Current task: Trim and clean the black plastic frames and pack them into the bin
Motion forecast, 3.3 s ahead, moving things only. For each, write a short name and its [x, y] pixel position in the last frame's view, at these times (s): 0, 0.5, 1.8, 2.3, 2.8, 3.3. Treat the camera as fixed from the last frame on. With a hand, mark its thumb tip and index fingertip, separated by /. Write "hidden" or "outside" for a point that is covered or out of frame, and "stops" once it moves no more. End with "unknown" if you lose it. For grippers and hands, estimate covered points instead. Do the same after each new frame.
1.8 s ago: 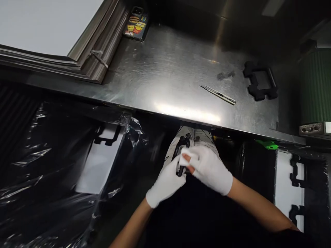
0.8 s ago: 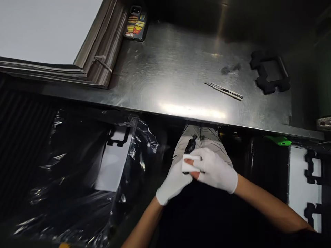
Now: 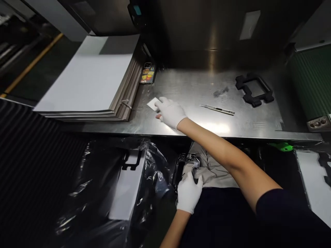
black plastic frame: [186, 169] [188, 160] hidden [120, 199] [113, 205] [89, 217]
white sponge block: [154, 105] [144, 93] stops
white separator sheet: [90, 74] [90, 74] [90, 74] [90, 74] [90, 74] [64, 79]
left hand: [198, 177]/[192, 176] [197, 170]/[192, 170] unknown
right hand: [156, 116]/[156, 107] [228, 174]/[225, 176] [196, 178]/[197, 176] [200, 175]/[201, 171] [196, 140]/[197, 140] [111, 108]/[107, 108]

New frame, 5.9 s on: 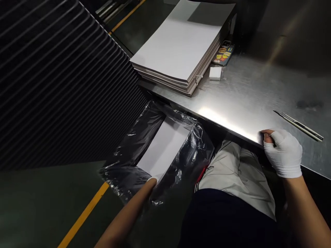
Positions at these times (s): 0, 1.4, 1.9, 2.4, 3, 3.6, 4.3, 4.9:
black plastic frame: outside outside [324, 107] [271, 145] [229, 175] [234, 177] [235, 176] [232, 182]
metal utility knife: [299, 125] [299, 125] [299, 125] [303, 118] [257, 188] [237, 190] [246, 190] [244, 208]
right hand: [266, 136]/[262, 133] [325, 130]/[318, 126] [320, 145]/[319, 141] [302, 128]/[292, 124] [263, 184]/[259, 192] [237, 190]/[235, 199] [247, 190]/[246, 205] [246, 209]/[247, 220]

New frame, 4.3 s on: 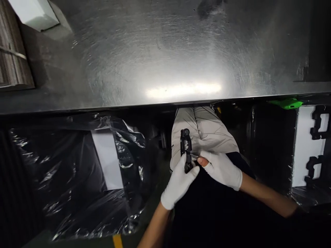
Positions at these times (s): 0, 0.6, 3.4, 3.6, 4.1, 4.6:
black plastic frame: [186, 149] [189, 153] hidden hidden [159, 33] [168, 34]
metal utility knife: [197, 157] [206, 167] [276, 87] [247, 57] [186, 89] [205, 68]
right hand: [197, 158]/[203, 167] [207, 168]/[212, 173] [266, 96]/[254, 94] [246, 68]/[243, 61] [192, 90]/[193, 87] [211, 70]/[210, 70]

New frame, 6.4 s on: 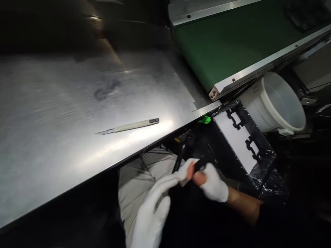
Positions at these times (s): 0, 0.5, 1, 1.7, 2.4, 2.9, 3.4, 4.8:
black plastic frame: [190, 160] [222, 123] stops
black plastic frame: [315, 10] [315, 10] [315, 10] [315, 10] [315, 10] [315, 10] [268, 24] hidden
black plastic frame: [299, 15] [299, 15] [299, 15] [299, 15] [299, 15] [285, 17] [235, 35] [165, 89]
left hand: [164, 191]/[170, 179] [155, 161]/[154, 166] [152, 162]/[152, 165] [151, 157]/[153, 166] [193, 113]/[191, 117] unknown
right hand: [199, 169]/[193, 174] [219, 132]/[221, 131] unknown

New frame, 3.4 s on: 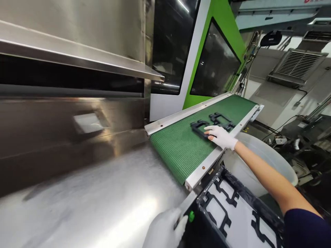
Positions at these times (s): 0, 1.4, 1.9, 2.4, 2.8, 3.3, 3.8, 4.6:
black plastic frame: [203, 130] [130, 233] [136, 235] stops
thin black plastic sprue: hidden hidden outside [269, 176] hidden hidden hidden hidden
right hand: [212, 131]/[208, 130] outside outside [265, 190]/[272, 200] outside unknown

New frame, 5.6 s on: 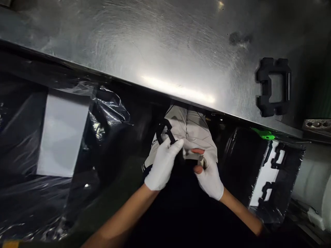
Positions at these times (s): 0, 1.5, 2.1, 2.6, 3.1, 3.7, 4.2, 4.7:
metal utility knife: [201, 161] [204, 160] [239, 82] [190, 92] [214, 71] [227, 85] stops
black plastic frame: [165, 134] [166, 151] [172, 37] [191, 48] [200, 46] [153, 87] [158, 110] [105, 147]
left hand: [185, 140]/[185, 148] [182, 163]/[173, 168] [162, 19]/[159, 72] [199, 27]/[188, 68] [209, 28]/[195, 73] [104, 50]/[122, 105] [95, 121]/[151, 109] [72, 172]/[94, 148]
right hand: [195, 161]/[191, 152] [202, 162]/[203, 170] [240, 95]/[241, 85] [197, 94]/[193, 86] [221, 76]/[216, 75] [215, 76]/[178, 79] [193, 105]/[184, 114] outside

